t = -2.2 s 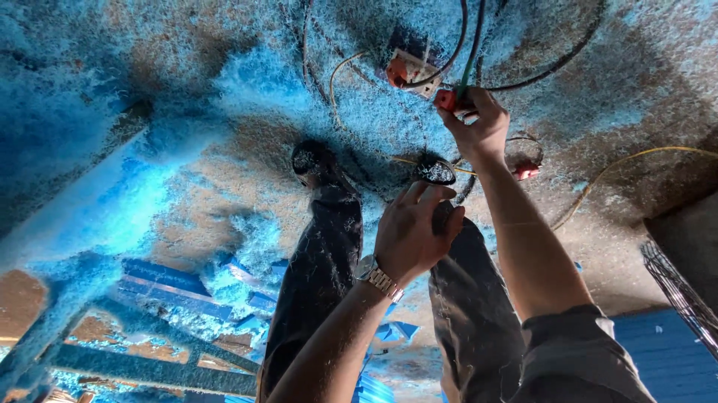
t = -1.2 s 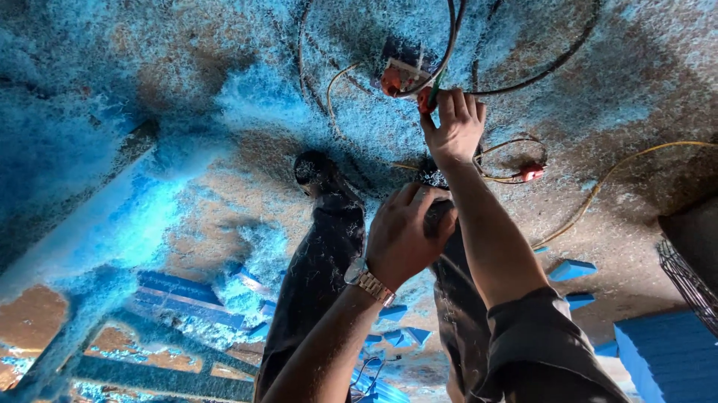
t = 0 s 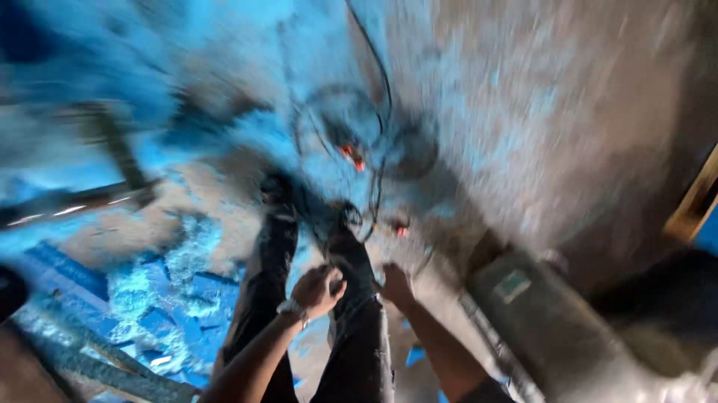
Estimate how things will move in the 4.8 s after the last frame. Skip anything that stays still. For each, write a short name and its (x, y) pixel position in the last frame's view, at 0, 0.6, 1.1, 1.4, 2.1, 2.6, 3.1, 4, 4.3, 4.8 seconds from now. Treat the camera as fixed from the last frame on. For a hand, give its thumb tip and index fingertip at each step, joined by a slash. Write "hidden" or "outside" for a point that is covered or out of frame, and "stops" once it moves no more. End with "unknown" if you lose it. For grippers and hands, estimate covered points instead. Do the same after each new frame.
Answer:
left hand: (343, 278)/(335, 273) outside outside outside outside outside outside outside outside outside
right hand: (370, 276)/(379, 263) outside/(91, 382) outside outside outside outside outside outside outside outside

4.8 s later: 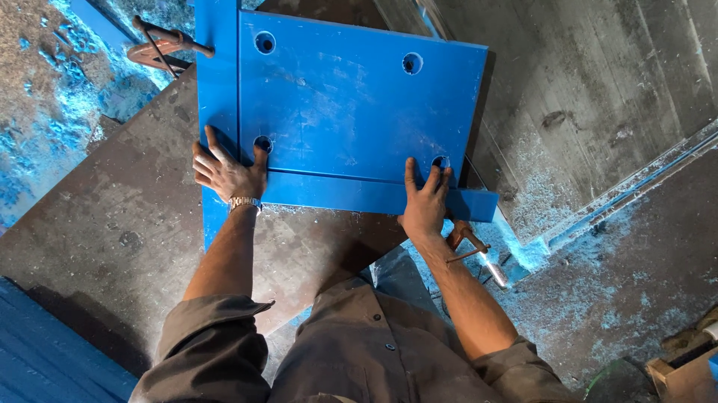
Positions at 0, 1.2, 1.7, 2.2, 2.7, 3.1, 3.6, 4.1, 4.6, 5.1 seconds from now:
red electrical plug: (484, 327) (484, 327) (484, 327) (484, 327) (484, 327) (484, 327) (484, 327) (485, 332) (480, 330) (477, 349)
sliding saw table with clamped blue T-shaped fence: (171, 241) (172, 233) (173, 233) (171, 253) (173, 262) (195, 273) stops
left hand: (259, 144)/(203, 127) (260, 143)/(204, 124) (260, 141)/(203, 125) (291, 196)/(258, 185) (363, 274)/(347, 257) (443, 323)/(440, 311) (492, 372)/(492, 366) (489, 328)/(496, 327) (487, 323)/(491, 325) (482, 336)/(494, 334)
right hand: (402, 215)/(411, 160) (414, 204)/(413, 157) (413, 198)/(413, 156) (409, 190)/(411, 157) (413, 346)/(418, 323) (453, 387)/(454, 389) (477, 381)/(476, 381) (486, 336)/(493, 340) (481, 333)/(488, 336) (474, 349)/(479, 349)

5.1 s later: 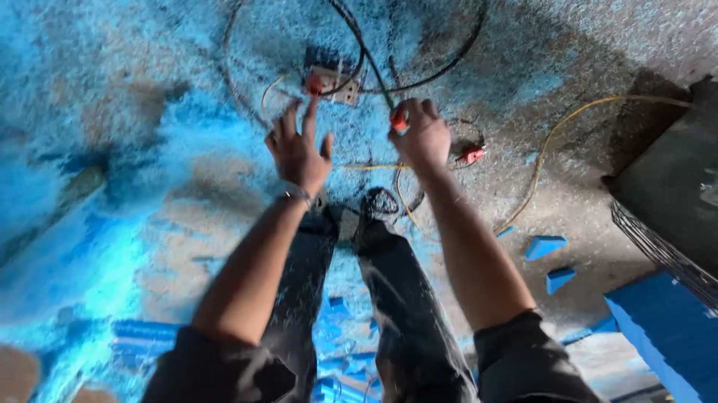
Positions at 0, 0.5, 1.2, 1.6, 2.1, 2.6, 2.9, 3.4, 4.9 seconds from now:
red electrical plug: (399, 118) (365, 153) stops
left hand: (329, 140)/(315, 105) (322, 384)/(310, 370) outside outside outside outside outside outside outside
right hand: (389, 141)/(399, 113) (422, 289)/(427, 284) outside outside outside outside outside outside outside

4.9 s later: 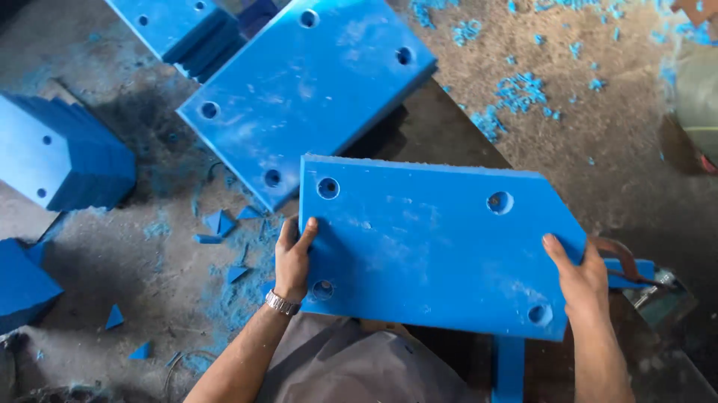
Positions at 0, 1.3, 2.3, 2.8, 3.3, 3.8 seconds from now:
blue plastic plate with four holes: (432, 246) (299, 107) stops
left hand: (313, 222)/(312, 220) (385, 204)/(388, 190) outside outside outside/(432, 402) (327, 397)/(324, 374)
right hand: (549, 240)/(556, 234) (431, 288)/(455, 281) outside outside outside (371, 375)/(372, 368)

